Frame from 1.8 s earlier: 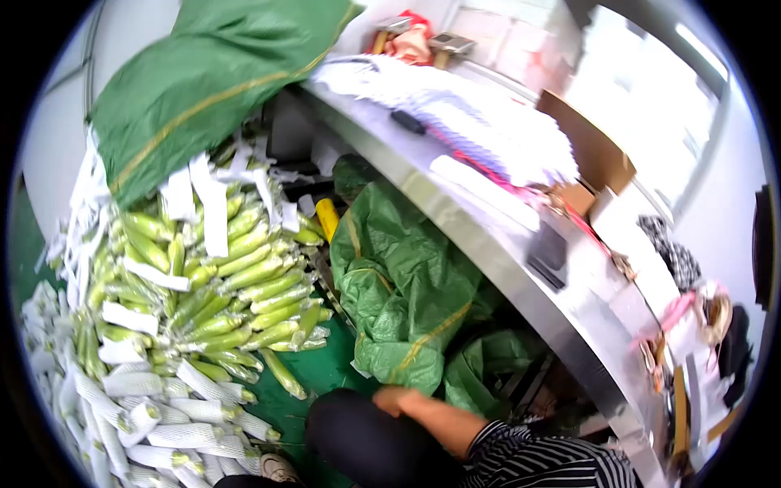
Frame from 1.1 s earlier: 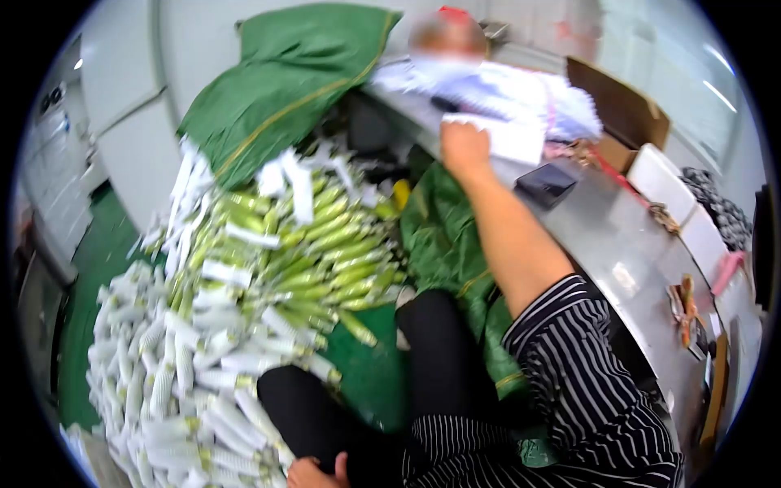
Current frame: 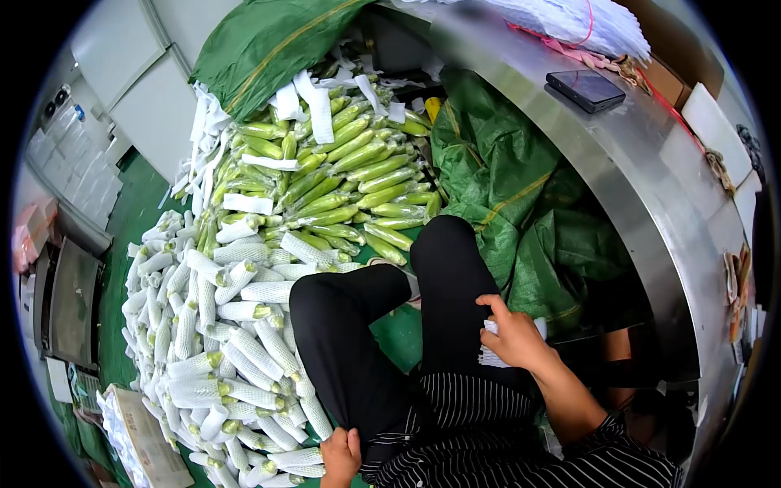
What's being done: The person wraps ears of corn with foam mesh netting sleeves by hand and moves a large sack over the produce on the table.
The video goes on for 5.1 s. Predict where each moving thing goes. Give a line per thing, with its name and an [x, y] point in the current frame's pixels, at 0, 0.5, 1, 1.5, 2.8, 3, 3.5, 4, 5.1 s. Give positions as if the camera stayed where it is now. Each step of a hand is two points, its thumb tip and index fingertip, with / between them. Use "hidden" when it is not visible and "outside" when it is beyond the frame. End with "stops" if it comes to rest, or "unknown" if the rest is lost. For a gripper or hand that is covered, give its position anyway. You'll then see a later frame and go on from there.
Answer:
white foam mesh sleeve: [503, 344] [441, 222] [447, 185] [364, 203] [346, 177] [347, 183] [330, 226] [234, 185] hidden
white foam mesh sleeve: [317, 110] [317, 110] [317, 110] [317, 110] [317, 110] [317, 110] [317, 110] [324, 119] [360, 252]
white foam mesh sleeve: [269, 162] [269, 162] [269, 162] [269, 162] [269, 162] [269, 162] [269, 162] [269, 162] [377, 268]
plastic-wrapped ear of corn: [432, 207] [432, 207] [416, 212] [340, 195] [337, 188] [339, 196] [335, 233] [238, 190] hidden
left hand: [353, 429]/[346, 441] [302, 318]/[300, 320] [357, 277]/[356, 276] [360, 221]/[349, 202] [356, 238]/[357, 230] [347, 230]/[350, 226] [346, 269]/[341, 250] [335, 253]/[333, 251] [355, 247]/[353, 233]
right hand: [483, 333]/[484, 300] [432, 203]/[427, 193] [428, 212]/[421, 207] [355, 233]/[348, 219] [362, 201]/[353, 207] [363, 218]/[357, 221] [355, 245]/[356, 251] [316, 138]/[321, 116] [360, 247]/[358, 237]

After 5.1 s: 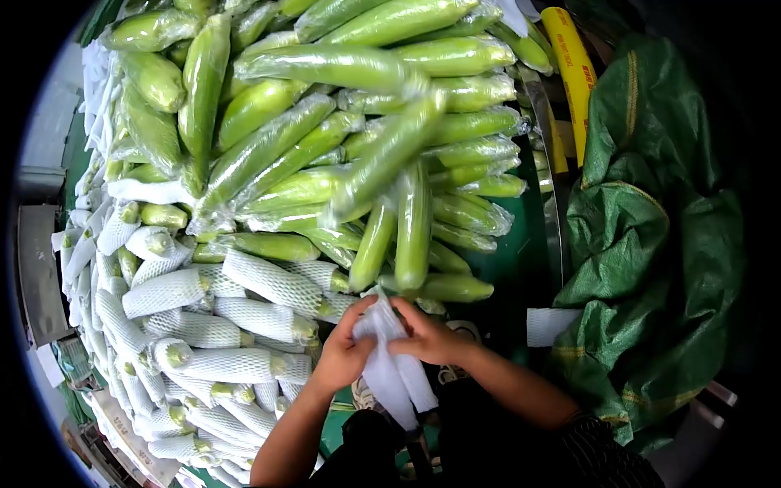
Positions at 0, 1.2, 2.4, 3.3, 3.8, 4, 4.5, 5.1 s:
white foam mesh sleeve: [388, 372] [387, 356] [395, 227] [193, 275] hidden hidden hidden hidden
white foam mesh sleeve: [412, 372] hidden [396, 342] [396, 342] [396, 342] [391, 330] [423, 366] [397, 341]
plastic-wrapped ear of corn: hidden [357, 272] [392, 252] [203, 302] hidden hidden hidden hidden
plastic-wrapped ear of corn: hidden [370, 307] [370, 307] [370, 307] [370, 307] [370, 307] [370, 307] [377, 274]
left hand: [375, 340]/[373, 300] [333, 305]/[331, 277] [371, 244]/[372, 224] [223, 325]/[218, 296] [370, 343]/[356, 322] [370, 317]/[366, 300] [397, 332]/[397, 312] [387, 277]/[373, 262]
right hand: [388, 346]/[380, 298] [418, 327]/[422, 312] [390, 244]/[404, 213] [343, 317]/[330, 298] [389, 318]/[388, 295] [395, 321]/[402, 299] [390, 325]/[383, 302] [432, 277]/[437, 276]

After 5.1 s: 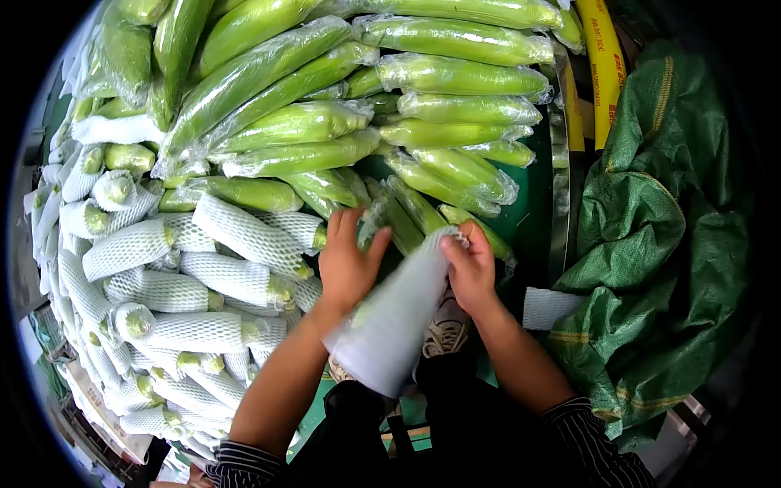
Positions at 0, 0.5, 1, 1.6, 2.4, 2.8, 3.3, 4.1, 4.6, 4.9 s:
white foam mesh sleeve: [550, 309] [550, 309] [550, 309] [550, 309] [462, 316] [362, 336] [368, 364] [343, 283] [62, 216] [62, 216]
white foam mesh sleeve: [393, 315] [371, 374] [326, 344] [198, 263] [86, 140] stops
plastic-wrapped ear of corn: [370, 232] [357, 299] [335, 332] [213, 262] [92, 152] stops
plastic-wrapped ear of corn: hidden [418, 279] [418, 279] [418, 279] [414, 313] [345, 279] [348, 302] [344, 270] [62, 216] [62, 216]
left hand: [382, 237]/[368, 218] [375, 304]/[370, 291] [312, 338]/[320, 323] [350, 327]/[347, 312] [421, 319]/[398, 299] [373, 266]/[368, 267] [357, 318]/[357, 295] [330, 318]/[333, 311] [238, 289]/[228, 287] [135, 153]/[142, 126]
right hand: [437, 242]/[441, 241] [399, 298]/[382, 263] [346, 296]/[341, 290] [285, 353]/[253, 299] [445, 286]/[448, 255] [408, 290]/[390, 265] [361, 305]/[352, 269] [347, 284]/[331, 280] [332, 300]/[327, 290] [339, 307]/[332, 295]

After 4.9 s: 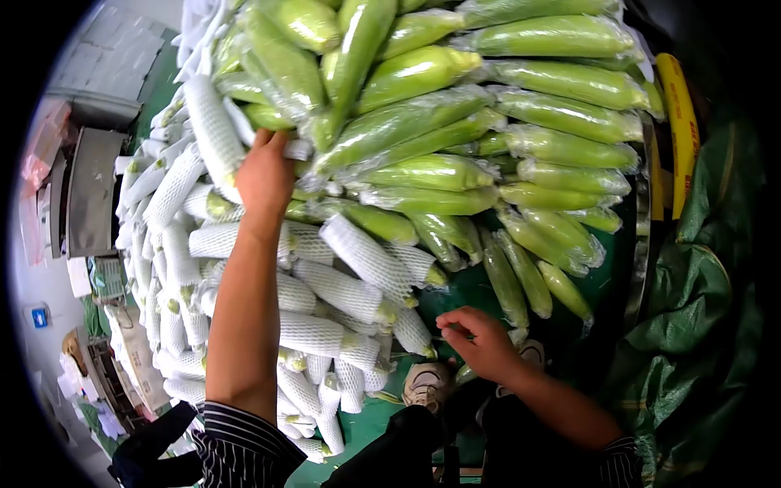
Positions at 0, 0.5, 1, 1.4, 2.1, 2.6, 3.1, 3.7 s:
white foam mesh sleeve: [262, 137] [465, 399] [452, 341] [502, 315] [502, 323] [424, 296] [335, 277] [235, 279]
plastic-wrapped ear of corn: [470, 370] [470, 370] [483, 364] [487, 353] [464, 325] [424, 305] [335, 277] [235, 279]
left hand: [277, 160]/[286, 138] [443, 356]/[430, 335] [475, 366]/[471, 339] [455, 373]/[454, 349] [446, 346]/[451, 317] [409, 330]/[404, 320] [375, 341]/[355, 317] [236, 321]/[204, 260]
right hand: [447, 334]/[443, 323] [477, 357]/[454, 331] [488, 330]/[500, 327] [537, 305]/[537, 295] [478, 302]/[457, 284] [447, 309]/[432, 310] [381, 329]/[366, 298] [459, 334]/[459, 325]

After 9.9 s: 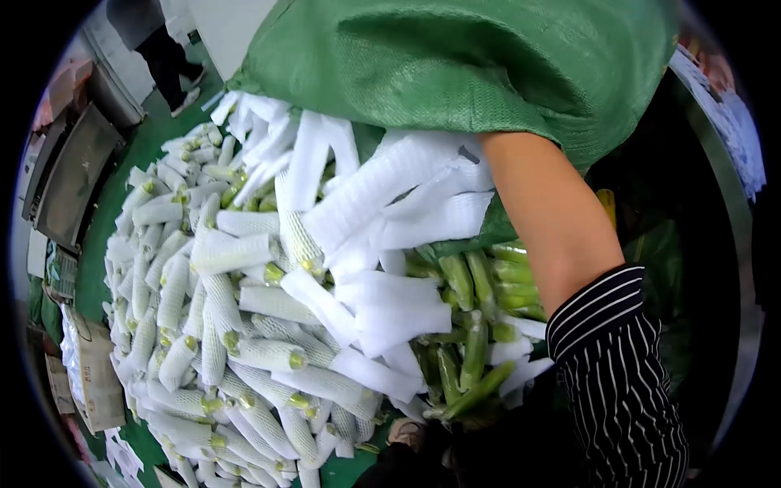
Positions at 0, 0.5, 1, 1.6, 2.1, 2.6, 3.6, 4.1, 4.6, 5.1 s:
large green woven sack: hidden [460, 88] [424, 145] [405, 240] stops
white foam mesh sleeve: hidden hidden hidden hidden hidden hidden [476, 386] [464, 390] [483, 432] [464, 429]
plastic-wrapped ear of corn: hidden hidden hidden hidden [526, 419] [526, 419] [507, 414] [512, 415] [513, 410] [493, 402]

